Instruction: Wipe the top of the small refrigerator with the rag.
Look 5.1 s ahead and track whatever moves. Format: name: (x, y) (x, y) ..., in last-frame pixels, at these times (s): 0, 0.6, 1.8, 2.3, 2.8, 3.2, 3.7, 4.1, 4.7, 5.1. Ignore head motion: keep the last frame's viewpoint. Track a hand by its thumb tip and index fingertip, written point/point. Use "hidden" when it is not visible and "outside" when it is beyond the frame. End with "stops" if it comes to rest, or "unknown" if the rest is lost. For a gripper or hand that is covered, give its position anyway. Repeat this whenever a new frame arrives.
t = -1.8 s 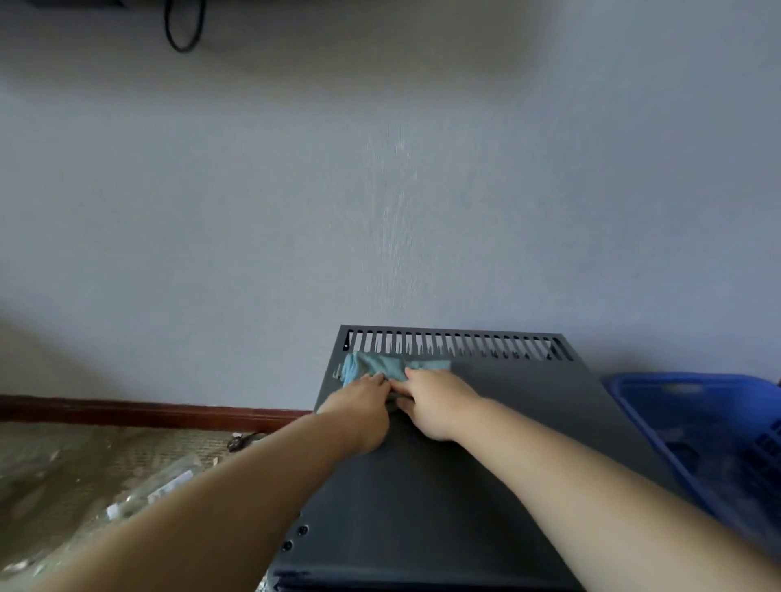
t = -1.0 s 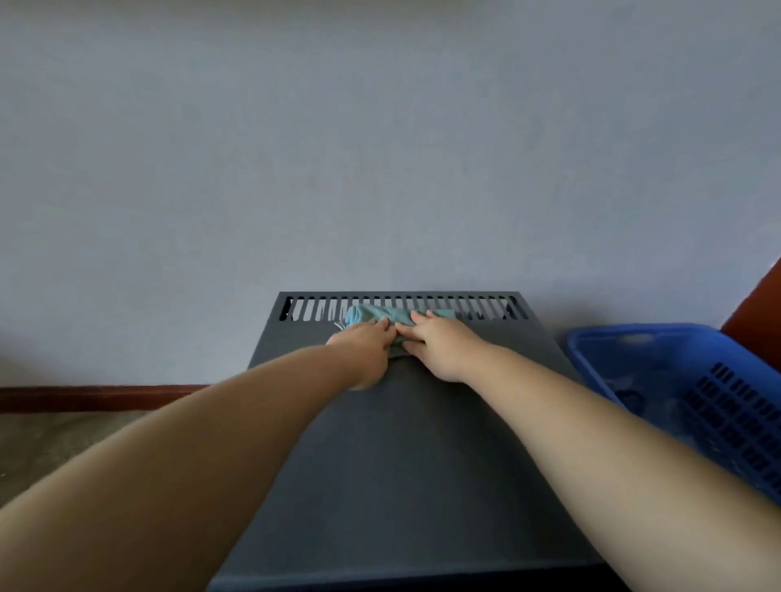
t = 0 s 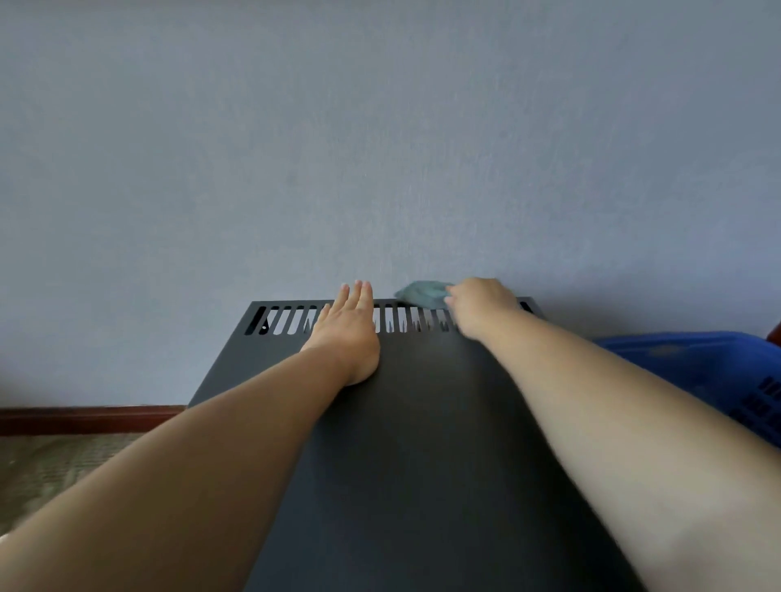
blue-green cleaning rag: (433, 294) (494, 297) (408, 285) (272, 278) (203, 225) (481, 293) (275, 293) (346, 247) (321, 483) (309, 379)
left hand: (361, 321)/(362, 274) (364, 319)/(362, 278) (312, 369)/(308, 332) unknown
right hand: (450, 296)/(455, 297) (503, 317)/(505, 314) (394, 314)/(396, 315) (230, 312)/(233, 324) (264, 187)/(241, 186) (456, 280)/(461, 297) (314, 268)/(292, 290) (373, 226)/(332, 167) outside/(275, 486) (298, 379)/(284, 354)

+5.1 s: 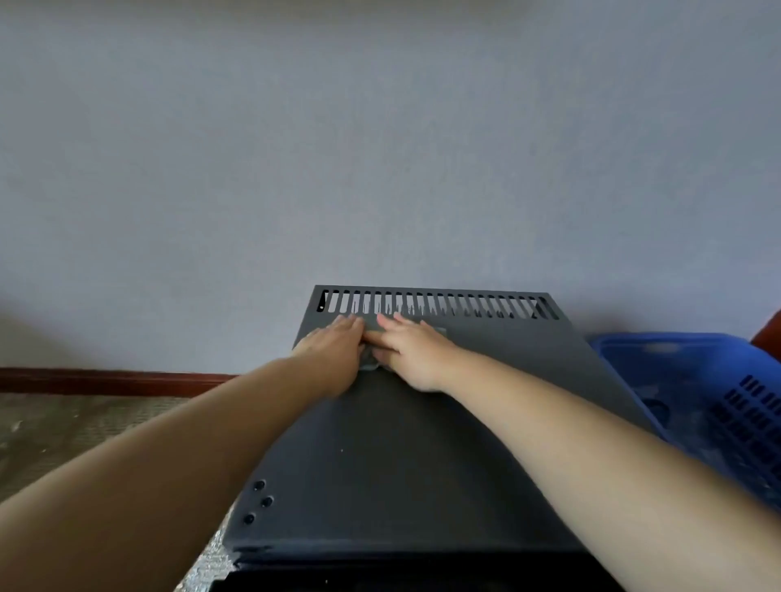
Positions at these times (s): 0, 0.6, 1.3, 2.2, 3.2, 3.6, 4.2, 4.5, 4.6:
blue-green cleaning rag: (376, 348) (354, 424) (422, 334) (373, 461) (303, 442) (333, 458) (289, 411) (240, 384) (228, 365)
left hand: (362, 338)/(361, 319) (341, 430)/(340, 413) (325, 428)/(278, 374) (321, 423)/(272, 378) (356, 414)/(365, 437) (366, 425)/(344, 380) (292, 393)/(280, 404) (245, 359)/(244, 364) (229, 341)/(229, 345)
right hand: (372, 346)/(356, 327) (343, 437)/(318, 403) (436, 334)/(427, 324) (371, 512)/(377, 475) (341, 506)/(319, 437) (377, 446)/(366, 426) (295, 446)/(311, 412) (240, 432)/(253, 361) (258, 394)/(244, 345)

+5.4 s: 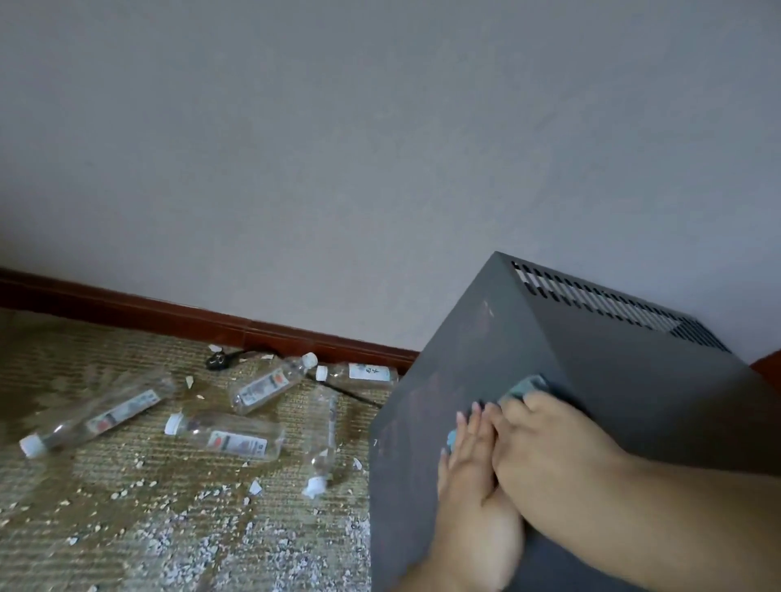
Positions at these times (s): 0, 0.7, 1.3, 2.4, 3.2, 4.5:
blue-green cleaning rag: (500, 409) (484, 472) (474, 392) (415, 371) (401, 413) outside
left hand: (507, 424)/(479, 384) (545, 581)/(484, 467) (511, 438)/(467, 388) (346, 486)/(354, 479) (297, 565)/(288, 515) outside/(352, 579)
right hand: (501, 448)/(484, 410) (494, 494)/(481, 460) (485, 389)/(465, 360) (428, 384)/(427, 361) (409, 424)/(412, 407) outside

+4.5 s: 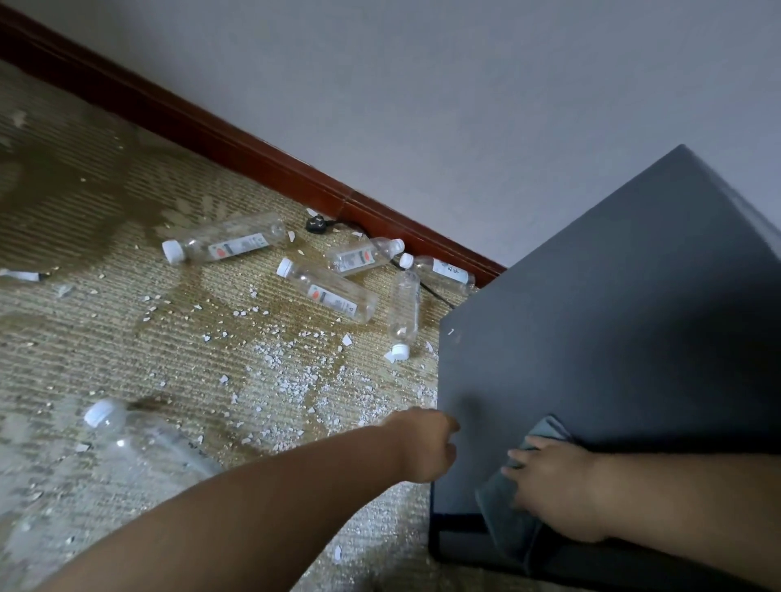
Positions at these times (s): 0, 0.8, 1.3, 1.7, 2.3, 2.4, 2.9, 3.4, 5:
blue-green cleaning rag: (519, 494) (604, 487) (576, 264) (497, 283) (450, 352) (445, 368) (480, 331) (462, 303) (633, 472)
left hand: (453, 441)/(455, 418) (533, 517)/(546, 416) (463, 452)/(459, 384) (399, 413)/(401, 366) (373, 433)/(382, 379) (370, 431)/(380, 379) (371, 425)/(379, 379) (337, 417)/(351, 383) (521, 368)/(516, 346)
right hand: (536, 504)/(509, 489) (638, 509)/(629, 514) (595, 293)/(571, 261) (491, 300)/(495, 272) (447, 371)/(448, 349) (443, 387)/(445, 365) (498, 348)/(487, 332) (463, 318)/(466, 297) (654, 460)/(650, 437)

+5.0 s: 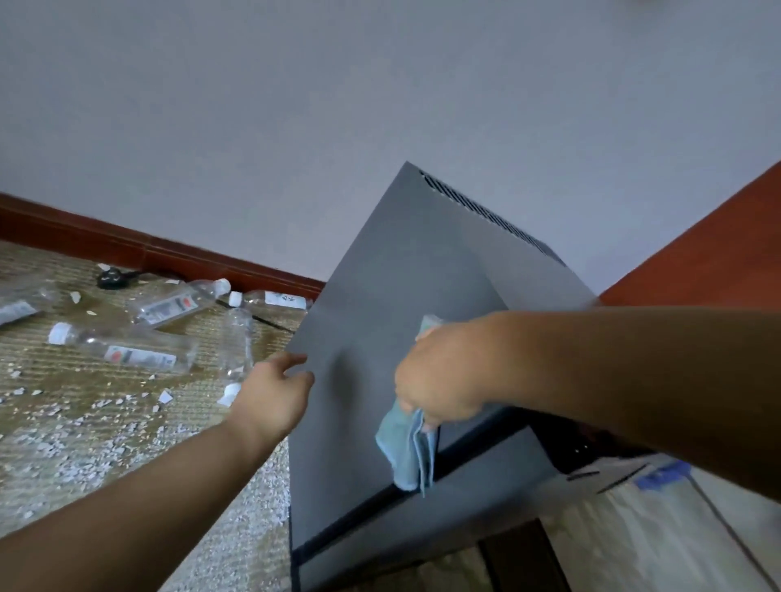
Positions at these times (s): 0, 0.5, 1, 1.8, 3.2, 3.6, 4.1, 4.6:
blue-green cleaning rag: (411, 427) (522, 382) (629, 374) (683, 373) (575, 269) (584, 300) (555, 263) (559, 290)
left hand: (308, 366)/(309, 348) (698, 298)/(696, 261) (669, 372)/(588, 368) (772, 389)/(651, 338) (592, 279)/(573, 250) (598, 284)/(575, 260) (614, 281)/(590, 255) (599, 284)/(582, 261)
right hand: (420, 410)/(423, 393) (539, 372)/(495, 344) (639, 386)/(604, 357) (672, 380)/(648, 352) (586, 281)/(575, 271) (583, 298)/(581, 298) (562, 263)/(544, 256) (564, 290)/(550, 275)

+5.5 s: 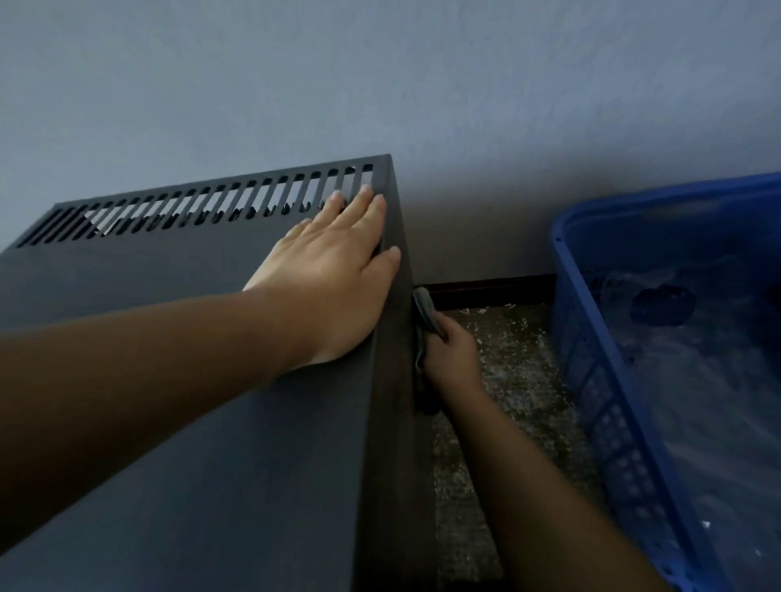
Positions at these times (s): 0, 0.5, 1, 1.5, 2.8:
blue-green cleaning rag: (425, 336) (430, 363) (404, 346) (429, 438) (436, 483)
left hand: (395, 234)/(386, 173) (390, 233)/(384, 172) (391, 221)/(381, 186) stops
right hand: (425, 335)/(419, 311) (426, 363)/(421, 346) (397, 359)/(384, 304) (424, 450)/(420, 421) (445, 508)/(427, 485)

